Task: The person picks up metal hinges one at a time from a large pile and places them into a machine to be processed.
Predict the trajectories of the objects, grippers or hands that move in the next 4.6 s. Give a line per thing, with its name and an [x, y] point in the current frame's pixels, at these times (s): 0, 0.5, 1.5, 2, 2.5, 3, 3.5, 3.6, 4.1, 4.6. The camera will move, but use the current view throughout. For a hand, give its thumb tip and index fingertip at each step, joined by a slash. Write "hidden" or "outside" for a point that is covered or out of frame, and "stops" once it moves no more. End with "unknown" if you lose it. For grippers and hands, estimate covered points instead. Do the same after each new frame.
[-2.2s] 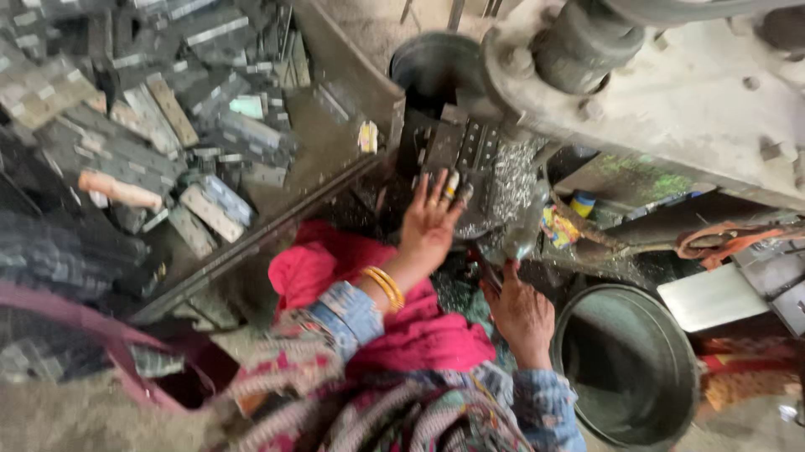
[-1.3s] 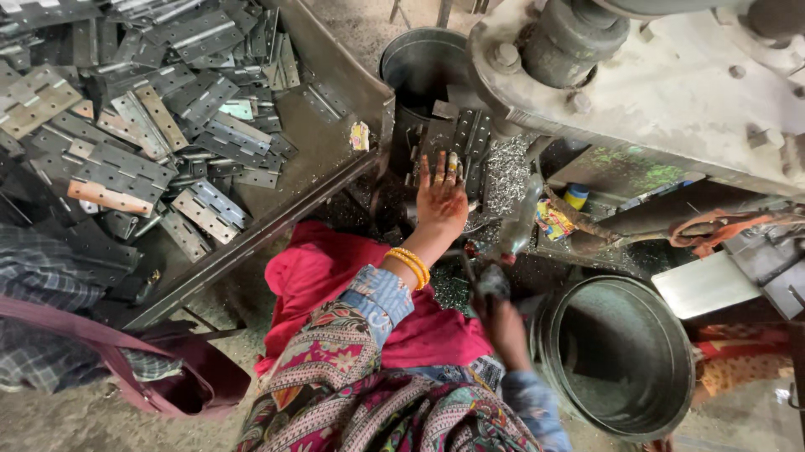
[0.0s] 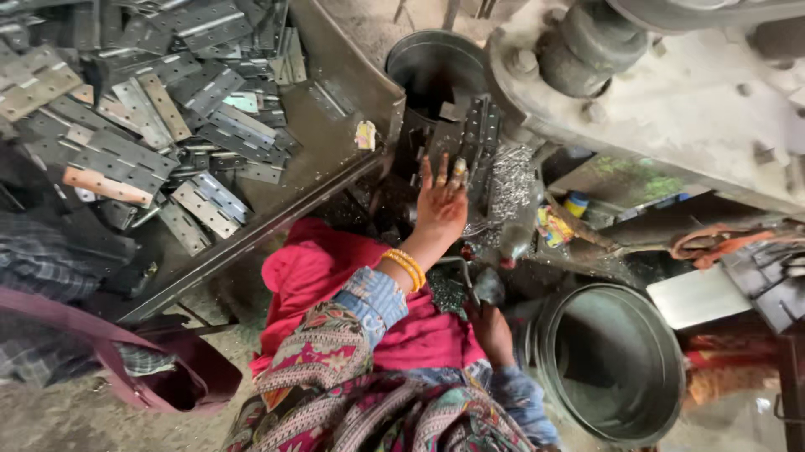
dark steel hinge: [450, 157] [447, 145] [456, 170] [440, 173] [444, 172] [449, 156] [449, 155] [446, 151] hidden hidden
dark steel hinge: [330, 99] [330, 99] [330, 99] [330, 99] [330, 99] [330, 99] [330, 99] [330, 99] [330, 99] [323, 145]
metal machine lever: [470, 291] [477, 281] [488, 272] [474, 275] [472, 285] [464, 292] [468, 287] [471, 284] [482, 301] [494, 280]
left hand: [452, 191]/[453, 175] [450, 177]/[452, 161] [503, 186]/[494, 156] [462, 207]/[449, 184] [464, 204]/[452, 171] [462, 189]/[455, 170] [449, 187]/[450, 163] [449, 184]/[450, 161] [398, 175]/[394, 156] [343, 161]/[343, 145]
right hand: [463, 302]/[474, 308] [475, 304]/[485, 310] [490, 272]/[503, 259] [477, 285]/[491, 270] [476, 310]/[484, 304] [459, 306]/[469, 310] [466, 303]/[475, 310] [473, 308]/[484, 317] [502, 294]/[511, 291] [512, 257]/[533, 263]

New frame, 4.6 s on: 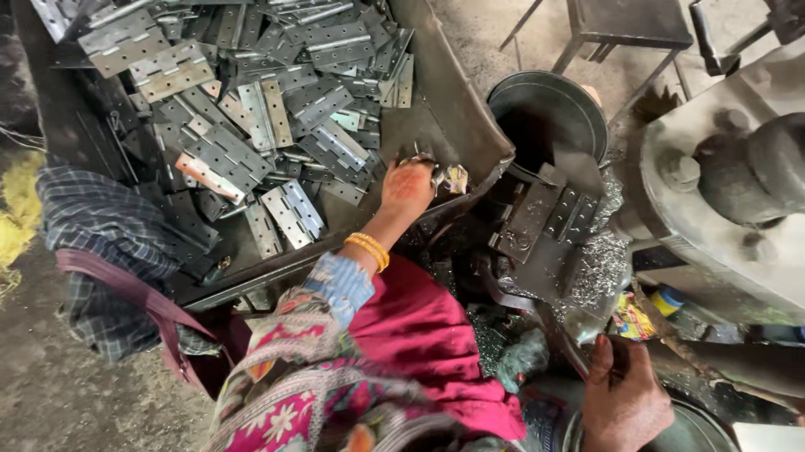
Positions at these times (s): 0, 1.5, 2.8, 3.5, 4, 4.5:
dark steel hinge: [420, 161] [520, 209] [556, 223] [566, 215] [566, 211] [569, 195]
metal machine lever: [571, 352] [569, 337] [523, 337] [523, 343] [528, 344] [532, 339]
left hand: [431, 177]/[435, 161] [506, 218]/[503, 211] [544, 258]/[546, 227] [546, 239]/[546, 217] [549, 232]/[546, 215] [558, 220]/[563, 197]
right hand: [601, 334]/[621, 346] [596, 338]/[611, 335] [518, 352]/[529, 360] [515, 356]/[525, 361] [521, 357]/[527, 360] [525, 357]/[535, 365]

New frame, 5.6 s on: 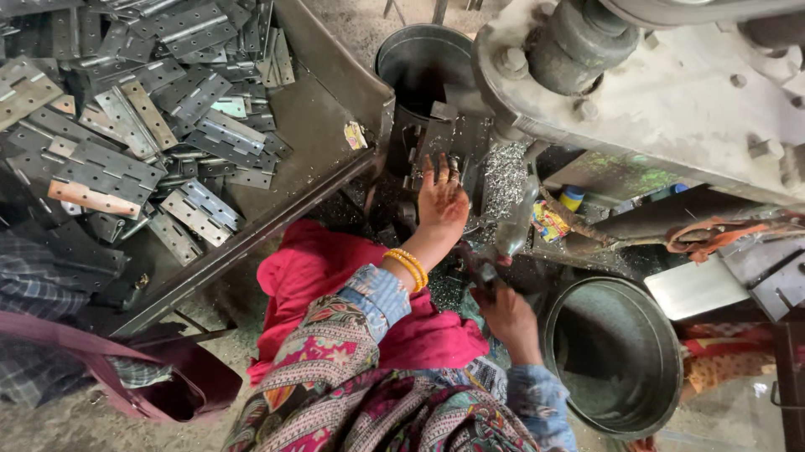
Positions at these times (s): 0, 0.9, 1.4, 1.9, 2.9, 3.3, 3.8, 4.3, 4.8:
dark steel hinge: [449, 172] [447, 159] [446, 144] [442, 138] hidden hidden hidden hidden hidden
grey steel hinge: [230, 136] [230, 136] [230, 136] [230, 136] [223, 136] [241, 135] [323, 149] [450, 197] [441, 174]
metal machine lever: [478, 276] [470, 281] [465, 283] [468, 280] [481, 269] [480, 261] [483, 266] [486, 265] [468, 292]
left hand: [446, 189]/[448, 168] [455, 180]/[454, 157] [456, 176]/[456, 151] [436, 152]/[436, 131] [229, 145]/[225, 128] [266, 150]/[274, 142] [317, 152]/[320, 139] [451, 213]/[451, 186] [457, 204]/[455, 179]
right hand: [476, 295]/[493, 295] [470, 301]/[476, 298] [461, 295]/[468, 302] [466, 297]/[478, 302] [492, 275]/[513, 269] [490, 268]/[510, 266] [490, 276]/[509, 268] [483, 283]/[505, 262] [471, 306]/[480, 312]

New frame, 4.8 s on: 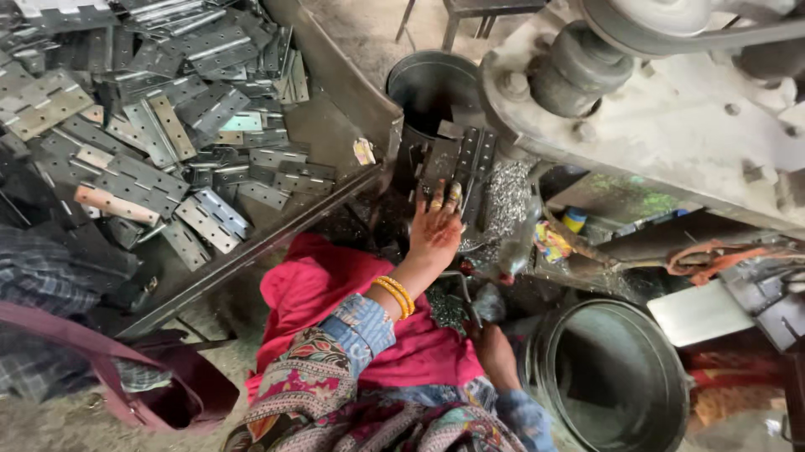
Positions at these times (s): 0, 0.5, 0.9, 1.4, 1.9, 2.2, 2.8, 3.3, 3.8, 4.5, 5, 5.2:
grey steel hinge: [445, 191] [446, 174] [449, 161] [433, 199] [467, 183] [456, 197] [465, 220] [448, 186] [443, 180] [447, 170] [438, 163] hidden
metal machine lever: [470, 308] [475, 290] [477, 291] [479, 290] [482, 287] [481, 286] [484, 295] [477, 291] [469, 300] [474, 303] [462, 304] [482, 300]
left hand: [460, 220]/[458, 196] [431, 177]/[435, 161] [433, 172]/[434, 155] [439, 238]/[445, 214] [490, 187]/[491, 191] [456, 216]/[455, 206] [478, 248]/[464, 227] [441, 192]/[446, 169] [442, 193]/[440, 170] [459, 190]/[453, 174] [420, 171]/[438, 163] [324, 174]/[341, 166]
right hand: [473, 322]/[482, 328] [472, 329]/[475, 318] [473, 318]/[484, 325] [487, 300]/[499, 292] [484, 293]/[503, 275] [485, 296]/[505, 280] [477, 299]/[499, 286] [475, 311]/[488, 304] [470, 319]/[480, 320] [467, 320]/[477, 325] [459, 324]/[471, 328] [492, 312]/[510, 303]

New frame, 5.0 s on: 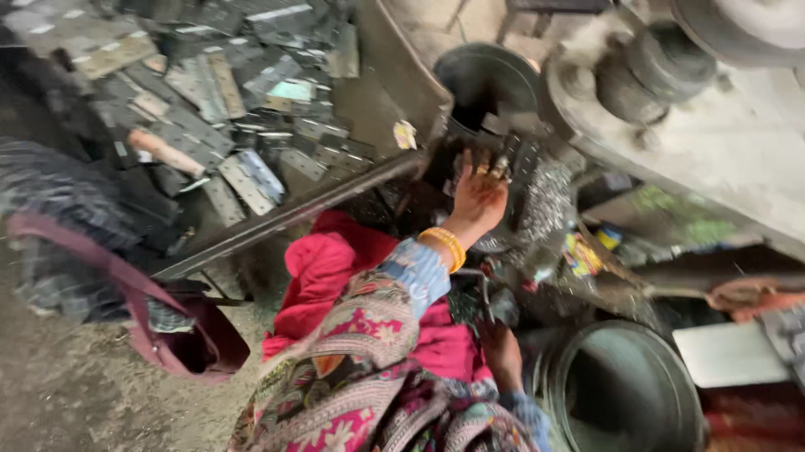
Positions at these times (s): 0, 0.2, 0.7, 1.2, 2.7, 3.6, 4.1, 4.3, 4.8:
dark steel hinge: [345, 154] [345, 154] [373, 147] [498, 187] [502, 171] [496, 181] [497, 181] [497, 180] [493, 167]
metal machine lever: [487, 304] [513, 302] [513, 293] [512, 285] [495, 306] [496, 297] [505, 293] [497, 306] [493, 297]
left hand: [468, 167]/[487, 162] [372, 157]/[390, 152] [363, 133]/[365, 131] [492, 202]/[504, 182] [496, 177]/[508, 160] [500, 206]/[507, 191] [501, 206]/[509, 192] [501, 206]/[510, 193] [495, 185]/[502, 166]
right hand: [482, 323]/[492, 329] [521, 315]/[540, 309] [517, 302]/[539, 295] [518, 300]/[540, 284] [495, 320]/[500, 321] [495, 311]/[500, 318] [499, 311]/[506, 320] [485, 314]/[489, 317] [491, 317]/[498, 325]

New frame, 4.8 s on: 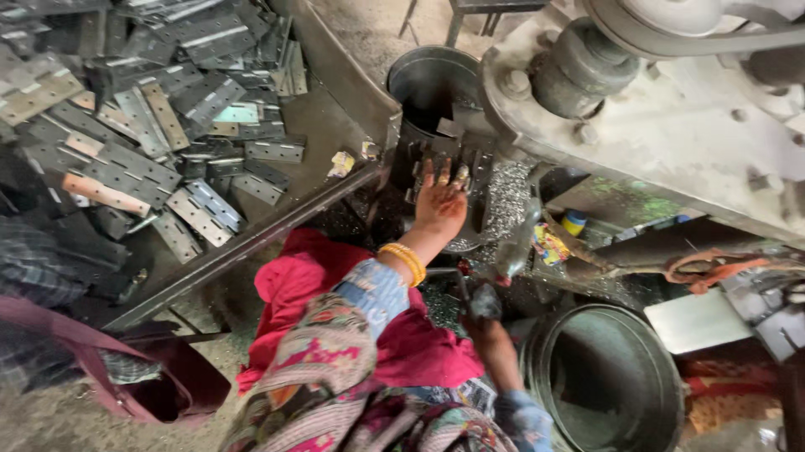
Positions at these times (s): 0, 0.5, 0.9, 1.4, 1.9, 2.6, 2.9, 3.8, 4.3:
dark steel hinge: [450, 171] [453, 167] [497, 179] [450, 193] [449, 191] [450, 175] [457, 166] hidden hidden
dark steel hinge: [274, 151] [274, 151] [274, 151] [274, 151] [274, 151] [274, 151] [274, 151] [298, 160] [326, 166]
left hand: [456, 188]/[461, 168] [466, 206]/[468, 181] [511, 223]/[519, 186] [464, 224]/[462, 195] [464, 219]/[461, 195] [456, 200]/[456, 184] [460, 201]/[460, 181] [312, 169]/[309, 161] [326, 178]/[311, 153]
right hand: [465, 318]/[473, 325] [474, 315]/[488, 316] [477, 308]/[491, 310] [473, 311]/[490, 306] [462, 328]/[473, 328] [461, 327]/[469, 329] [467, 324]/[478, 330] [479, 307]/[501, 303] [479, 311]/[498, 298]

